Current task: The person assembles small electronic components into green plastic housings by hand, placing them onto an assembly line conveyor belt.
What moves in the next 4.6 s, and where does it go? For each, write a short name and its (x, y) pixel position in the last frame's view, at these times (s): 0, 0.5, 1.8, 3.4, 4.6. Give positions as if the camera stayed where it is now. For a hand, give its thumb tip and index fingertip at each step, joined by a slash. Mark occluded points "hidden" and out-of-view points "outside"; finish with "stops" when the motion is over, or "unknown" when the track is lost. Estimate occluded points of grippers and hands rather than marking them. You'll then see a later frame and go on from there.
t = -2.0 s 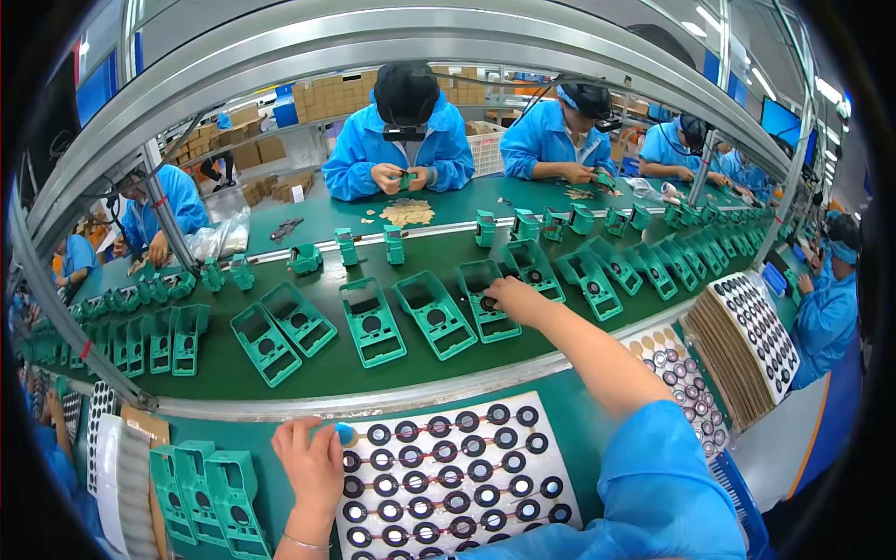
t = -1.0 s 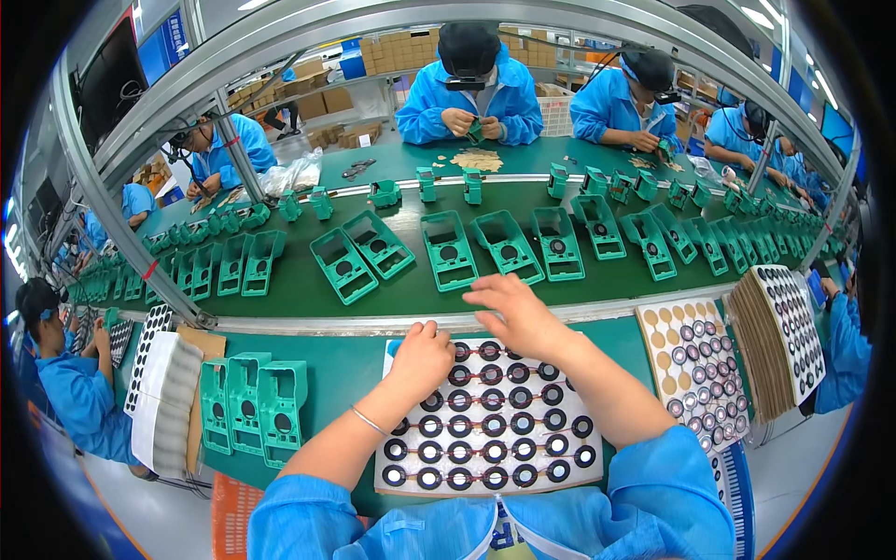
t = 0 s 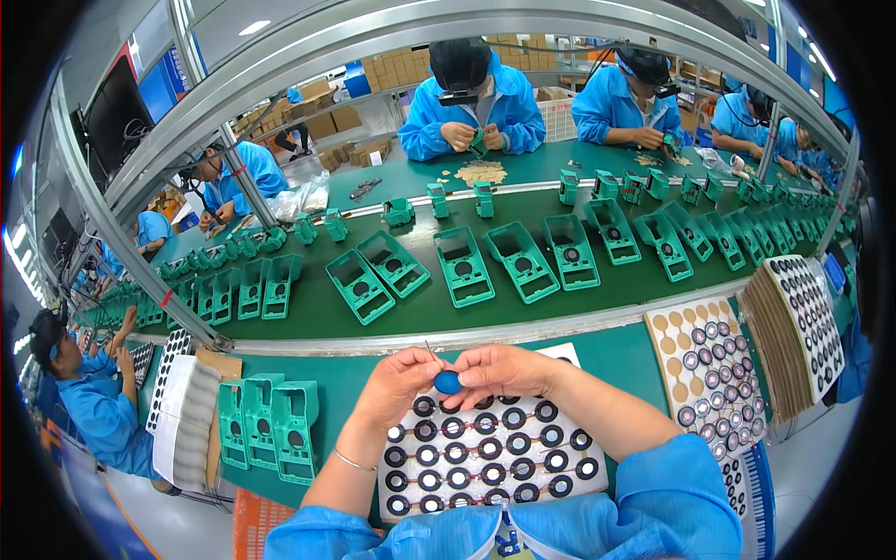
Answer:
black round speaker with wires: (448, 381) (457, 373) (539, 260) (562, 265) (570, 262)
left hand: (433, 367)/(437, 368) (440, 375)/(444, 374) (401, 381)/(400, 382) (404, 387)/(402, 381) (402, 389)/(402, 385)
right hand: (462, 375)/(452, 382) (462, 390)/(446, 358) (548, 258)/(535, 248) (561, 271)/(557, 261) (578, 274)/(566, 263)

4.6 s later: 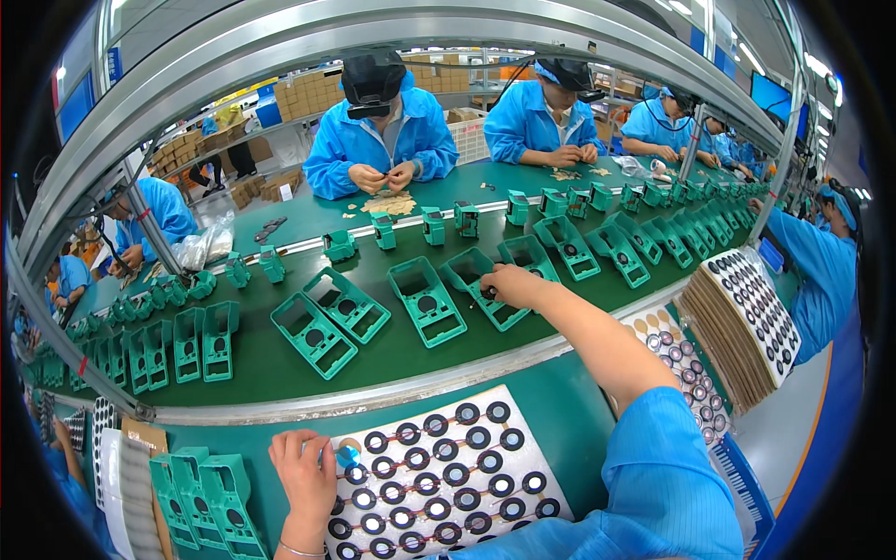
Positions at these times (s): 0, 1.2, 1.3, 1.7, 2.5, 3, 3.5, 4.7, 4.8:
black round speaker with wires: (489, 291) (503, 288) (501, 290) (505, 292) (514, 288) (525, 285) stops
green plastic housing: (427, 301) (427, 301) (427, 301) (427, 301) (427, 301) (464, 302) (419, 286) (349, 323) (349, 323)
green plastic housing: (347, 304) (347, 304) (347, 304) (347, 304) (347, 304) (347, 304) (378, 306) (303, 317) (303, 317)
green plastic housing: (314, 335) (314, 335) (314, 335) (314, 335) (314, 335) (314, 335) (345, 329) (266, 342) (266, 342)
left hand: (327, 449)/(325, 445) (330, 454)/(329, 448) (329, 454)/(327, 448) (327, 455)/(327, 449) (330, 453)/(329, 448) (330, 443)/(327, 435) (385, 366)/(372, 333) (339, 481)/(338, 477) (338, 480)/(337, 475)
right hand: (499, 300)/(484, 290) (506, 290)/(492, 276) (513, 296)/(494, 285) (520, 305)/(498, 291) (527, 301)/(510, 286) (481, 332)/(472, 319) (437, 325)/(435, 315) (369, 475)/(369, 469) (367, 475)/(367, 469)

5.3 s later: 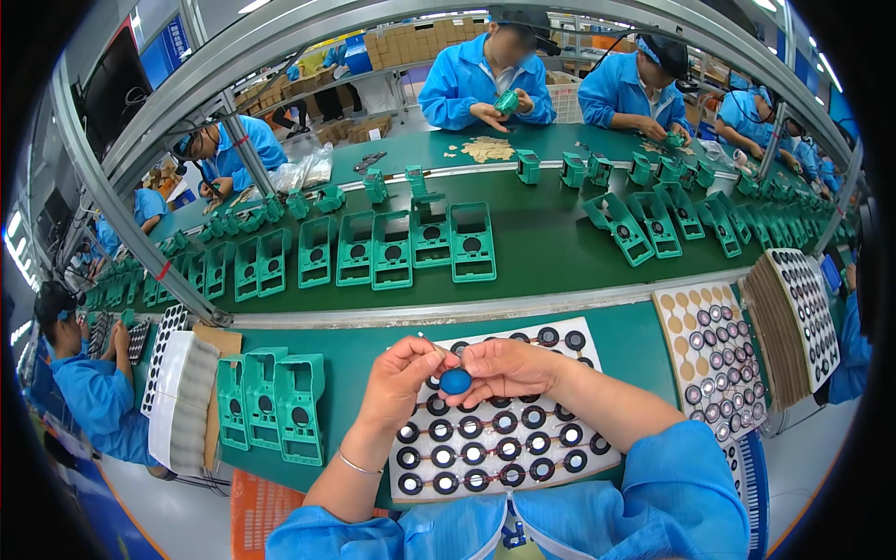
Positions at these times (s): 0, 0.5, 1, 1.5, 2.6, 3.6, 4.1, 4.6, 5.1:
black round speaker with wires: (455, 381) (460, 361) (454, 366) (486, 281) (492, 239) (497, 236) (493, 237) stops
black round speaker with wires: (451, 383) (451, 383) (451, 383) (451, 383) (451, 383) (451, 383) (443, 381) (435, 379) (426, 376)
left hand: (436, 355)/(438, 356) (441, 365)/(449, 366) (439, 367)/(446, 369) (381, 373)/(381, 373) (383, 377)/(379, 364) (383, 370)/(381, 361) (427, 382)/(430, 371) (415, 365)/(416, 367) (398, 354)/(400, 347)
right hand: (470, 358)/(457, 374) (469, 379)/(448, 347) (468, 379)/(445, 351) (492, 285)/(483, 273) (499, 247)/(492, 238) (492, 260)/(497, 230) (475, 268)/(475, 239) (449, 319)/(448, 311) (426, 363)/(413, 357)

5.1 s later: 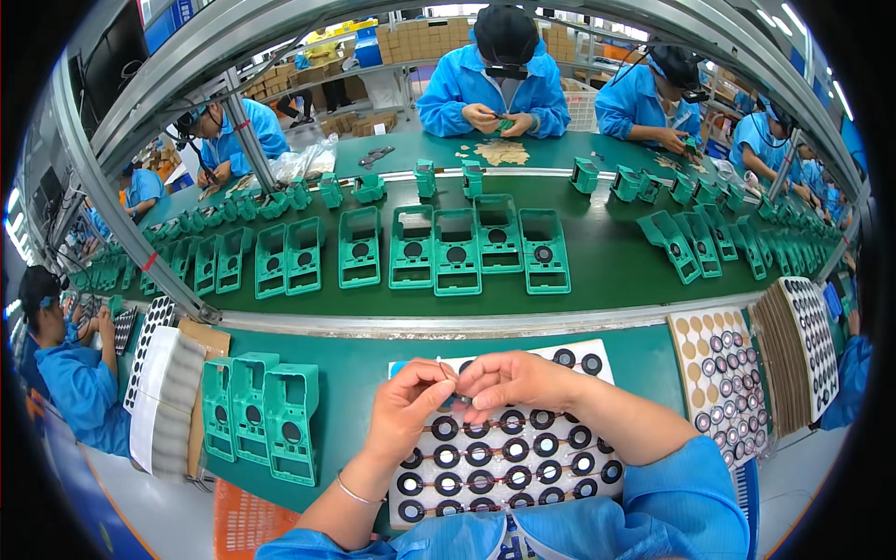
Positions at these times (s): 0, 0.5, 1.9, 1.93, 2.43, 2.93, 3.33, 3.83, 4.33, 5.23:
black round speaker with wires: (454, 402) (464, 387) (507, 235) (508, 235) (512, 238) hidden hidden hidden (526, 239) (534, 243)
black round speaker with wires: (473, 372) (473, 372) (473, 372) (473, 372) (473, 372) (473, 372) (473, 372) (473, 372) (463, 370) (445, 364)
left hand: (446, 385)/(447, 376) (445, 394)/(451, 392) (413, 393)/(410, 392) (413, 393)/(410, 392) (412, 394)/(409, 390) (408, 394)/(404, 390) (408, 384)/(405, 381) (450, 390)/(452, 380) (451, 365)/(456, 362) (448, 357)/(447, 355)
right hand: (478, 396)/(458, 387) (475, 404)/(454, 370) (516, 239)/(514, 228) (515, 240)/(513, 229) (518, 244)/(513, 237) (525, 249)/(517, 237) (526, 250)/(523, 227) (528, 250)/(524, 228) (544, 255)/(531, 223) (541, 255)/(538, 225)

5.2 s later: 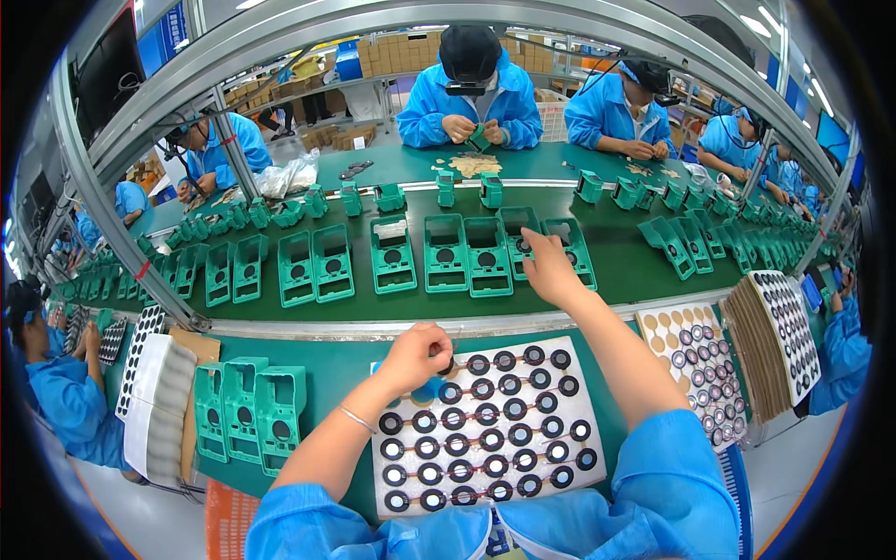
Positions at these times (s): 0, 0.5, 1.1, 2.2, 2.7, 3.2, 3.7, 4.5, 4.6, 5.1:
black round speaker with wires: (442, 363) (458, 381) (460, 368) (500, 302) (509, 261) (512, 260) (517, 260) (523, 259) (529, 256) (531, 256)
left hand: (446, 356)/(444, 353) (441, 365)/(442, 364) (438, 377)/(446, 374) (402, 390)/(400, 389) (392, 392)/(391, 389) (393, 392)/(392, 388) (397, 395)/(395, 391) (393, 390)/(392, 385) stops
right hand: (529, 258)/(526, 230) (477, 349)/(445, 377) (465, 388)/(453, 354) (500, 314)/(497, 294) (513, 268)/(509, 258) (517, 268)/(511, 259) (517, 282)/(517, 255) (528, 266)/(522, 254) (531, 265)/(526, 251) (534, 265)/(530, 248)

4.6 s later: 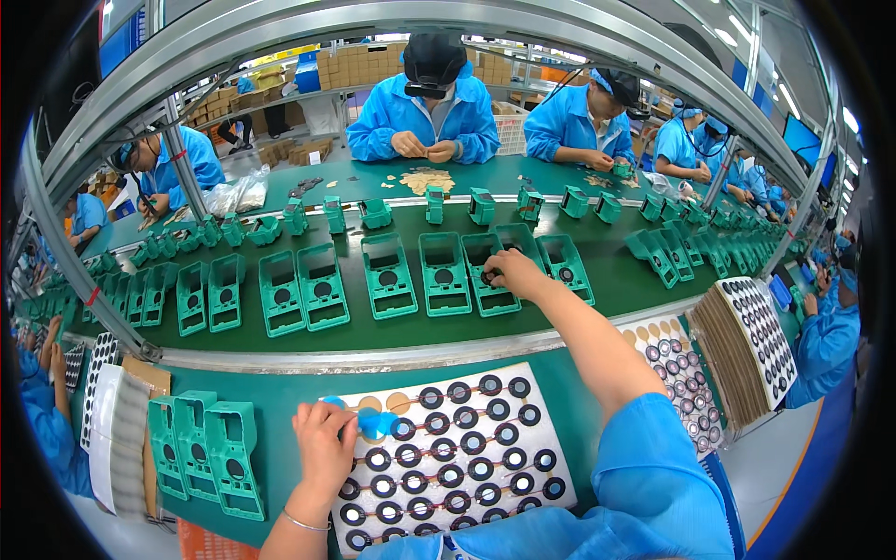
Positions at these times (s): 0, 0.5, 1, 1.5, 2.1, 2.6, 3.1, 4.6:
black round speaker with wires: (491, 276) (494, 275) (499, 275) (507, 276) (519, 277) stops
black round speaker with wires: (403, 428) (403, 428) (403, 428) (403, 428) (403, 428) (401, 425) (399, 421) (413, 401)
left hand: (354, 423)/(353, 419) (354, 423)/(353, 419) (353, 422)/(352, 418) (350, 422)/(349, 415) (394, 429)/(395, 424) (413, 422)/(412, 414) (394, 416)/(387, 417) (375, 429)/(377, 429)
right hand: (494, 285)/(489, 271) (497, 284)/(492, 267) (501, 285)/(495, 270) (520, 286)/(506, 274) (448, 353)/(434, 340) (433, 409)/(430, 402) (422, 409)/(421, 409) (426, 417)/(407, 389)

